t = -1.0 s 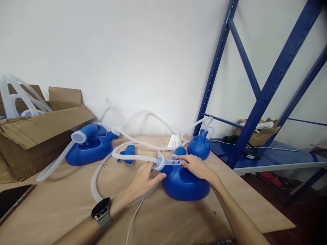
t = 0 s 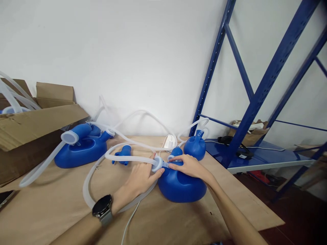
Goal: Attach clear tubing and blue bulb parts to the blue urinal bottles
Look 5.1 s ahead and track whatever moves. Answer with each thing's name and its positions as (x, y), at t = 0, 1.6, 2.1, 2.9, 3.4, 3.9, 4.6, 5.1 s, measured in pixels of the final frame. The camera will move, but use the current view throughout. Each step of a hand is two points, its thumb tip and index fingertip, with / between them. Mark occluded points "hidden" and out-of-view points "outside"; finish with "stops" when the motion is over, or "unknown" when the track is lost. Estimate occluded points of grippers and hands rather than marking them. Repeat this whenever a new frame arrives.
blue urinal bottle: (182, 184) (182, 185) (182, 185) (181, 175) stops
clear tube with white cap: (86, 191) (87, 191) (87, 192) (123, 204) (122, 212) (114, 216) (98, 227) outside
blue bulb with clip handle: (124, 154) (124, 154) (124, 154) (124, 154) (123, 157) (128, 166) (133, 163) (128, 169)
left hand: (161, 168)/(157, 158) (168, 164)/(163, 168) (166, 164)/(167, 159) (109, 161)/(103, 158) (106, 157)/(108, 156) (110, 157)/(109, 162) (105, 164)/(104, 169) (115, 174)/(118, 174)
right hand: (167, 164)/(168, 161) (168, 166)/(171, 159) (168, 163)/(171, 161) (147, 184)/(144, 179) (123, 170)/(119, 155) (120, 174)/(124, 159) (129, 171)/(132, 153) (124, 179)/(126, 162)

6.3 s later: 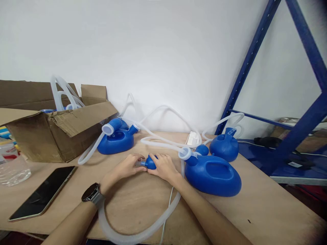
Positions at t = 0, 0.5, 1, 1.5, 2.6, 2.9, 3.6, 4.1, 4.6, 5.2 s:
clear tube with white cap: (135, 238) (139, 211) (138, 211) (138, 211) (138, 211) (138, 211) (139, 214) (141, 214) (135, 211) (130, 222)
blue bulb with clip handle: (151, 162) (156, 155) (157, 155) (156, 156) (155, 157) (155, 157) (153, 158) (153, 157) (154, 156) (151, 157)
left hand: (146, 168)/(146, 162) (143, 157)/(141, 155) (144, 154)/(142, 153) (142, 153)/(142, 157) (143, 156)/(140, 161) (145, 157)/(141, 162) (148, 158)/(143, 165) (149, 157)/(145, 164) (143, 155)/(143, 154) (139, 160)/(139, 160)
right hand: (148, 170)/(150, 155) (152, 158)/(159, 150) (152, 159)/(159, 151) (151, 159)/(158, 152) (151, 161)/(157, 151) (151, 160)/(157, 151) (150, 162)/(155, 151) (149, 161)/(154, 150) (149, 162)/(156, 149) (151, 165)/(155, 152)

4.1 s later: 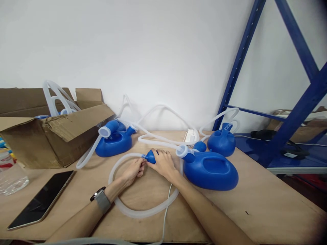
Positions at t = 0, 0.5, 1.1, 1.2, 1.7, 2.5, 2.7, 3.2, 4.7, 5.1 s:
blue urinal bottle: (211, 171) (211, 171) (211, 171) (211, 171) (211, 171) (211, 171) (211, 171) (211, 171) (214, 184) (158, 157)
clear tube with white cap: (141, 214) (136, 211) (132, 221) (132, 221) (130, 222) (130, 223) (130, 224) (130, 227) (140, 222) (141, 197)
blue bulb with clip handle: (151, 157) (153, 156) (150, 157) (149, 160) (149, 162) (148, 160) (148, 160) (148, 156) (145, 148) hidden
left hand: (147, 157)/(143, 164) (141, 156)/(142, 154) (138, 160)/(138, 160) (137, 162)/(137, 163) (136, 164)/(137, 165) (136, 166)/(138, 167) (136, 168)/(137, 169) (140, 157)/(140, 158) (127, 162)/(124, 158) (126, 148)/(122, 150)
right hand: (148, 161)/(152, 150) (148, 162)/(154, 149) (150, 165)/(153, 152) (148, 169)/(152, 154) (147, 171)/(151, 156) (148, 170)/(149, 153) (148, 169)/(149, 154) (151, 162)/(153, 145) (210, 168)/(208, 154) (161, 144)/(164, 138)

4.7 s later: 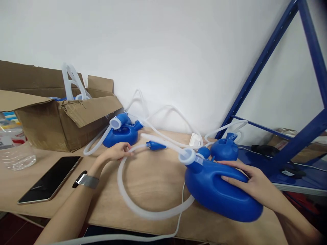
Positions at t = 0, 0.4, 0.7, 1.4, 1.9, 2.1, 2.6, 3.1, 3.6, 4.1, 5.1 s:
blue urinal bottle: (221, 189) (168, 156) (157, 150) (153, 146) (164, 156) (164, 156) (161, 154) (156, 138) (161, 133) (166, 132) (167, 133)
clear tube with white cap: (148, 215) (149, 192) (161, 197) (164, 207) (164, 207) (156, 204) (147, 173) (141, 163) (155, 154) (173, 151) (173, 151)
blue bulb with clip handle: (156, 145) hidden hidden hidden (157, 126) stops
blue bulb with clip handle and lid: (204, 152) (204, 152) (204, 152) (204, 152) (204, 152) (204, 152) (204, 152) (204, 152) (204, 152) (204, 152) (194, 155)
translucent white bulb lid: hidden hidden (199, 159) (199, 159) (199, 159) (199, 159) (199, 159) (199, 159) (199, 159) (196, 158) (189, 158)
clear tube with white cap: (222, 129) (222, 129) (222, 129) (222, 129) (222, 129) (222, 129) (222, 129) (222, 129) (222, 129) (222, 129) (227, 122)
left hand: (134, 156)/(131, 152) (134, 142)/(128, 144) (131, 138)/(133, 137) (133, 141)/(131, 133) (135, 138)/(140, 136) (142, 150)/(145, 139) (133, 138)/(140, 141) (125, 135)/(127, 136) (147, 158)/(159, 153) (164, 150)/(166, 146) (164, 143)/(162, 144)
right hand: (220, 173)/(217, 160) (172, 143)/(174, 138) (161, 139)/(163, 135) (154, 148)/(157, 133) (190, 194)/(180, 169) (176, 219)/(168, 189) (159, 167)/(160, 146) (160, 144)/(159, 135) (167, 146)/(169, 133) (187, 153)/(183, 148) (188, 163)/(192, 147)

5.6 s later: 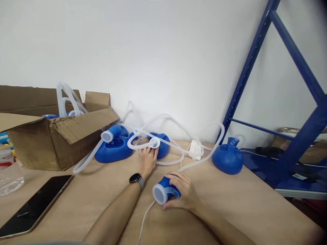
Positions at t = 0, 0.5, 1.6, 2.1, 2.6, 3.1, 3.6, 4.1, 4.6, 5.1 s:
blue bulb with clip handle and lid: (166, 189) (164, 187) (157, 165) (159, 166) (156, 175) (154, 175) (160, 171) (158, 172) (158, 169) (159, 173)
translucent white bulb lid: (159, 195) (157, 194) (148, 168) (147, 169) (145, 171) (143, 173) (141, 168) (148, 171) (140, 172) hidden
clear tube with white cap: (217, 144) (218, 143) (218, 148) (220, 150) (219, 156) (222, 161) (221, 159) (221, 158) (220, 157) (222, 160)
left hand: (156, 148)/(155, 147) (162, 155)/(162, 144) unknown
right hand: (163, 211)/(167, 183) (168, 199)/(163, 184) (163, 172)/(156, 170) (160, 172)/(156, 166) (154, 178)/(154, 170) (154, 176)/(156, 172) (160, 172)/(160, 167) (158, 179)/(157, 172) (161, 174)/(161, 168) (184, 160)/(187, 149)

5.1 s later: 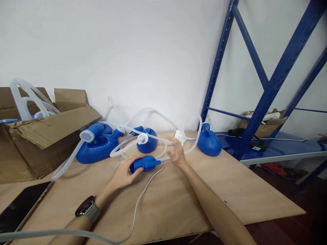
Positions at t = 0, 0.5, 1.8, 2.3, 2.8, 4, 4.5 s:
blue bulb with clip handle and lid: (145, 163) (137, 160) (136, 160) (133, 157) (135, 156) (135, 155) (128, 161)
blue urinal bottle: (209, 142) (207, 141) hidden (232, 176) (232, 179) (226, 183) (213, 191)
clear tube with white cap: (196, 143) (194, 143) (189, 156) (189, 156) (189, 156) (175, 161) (172, 132)
left hand: (141, 167)/(143, 158) (131, 159)/(133, 153) (128, 167)/(138, 153) (125, 164)/(134, 148) (126, 164)/(135, 149) (127, 164)/(134, 149) (174, 164)/(173, 154)
right hand: (167, 149)/(169, 138) (206, 142)/(216, 139) unknown

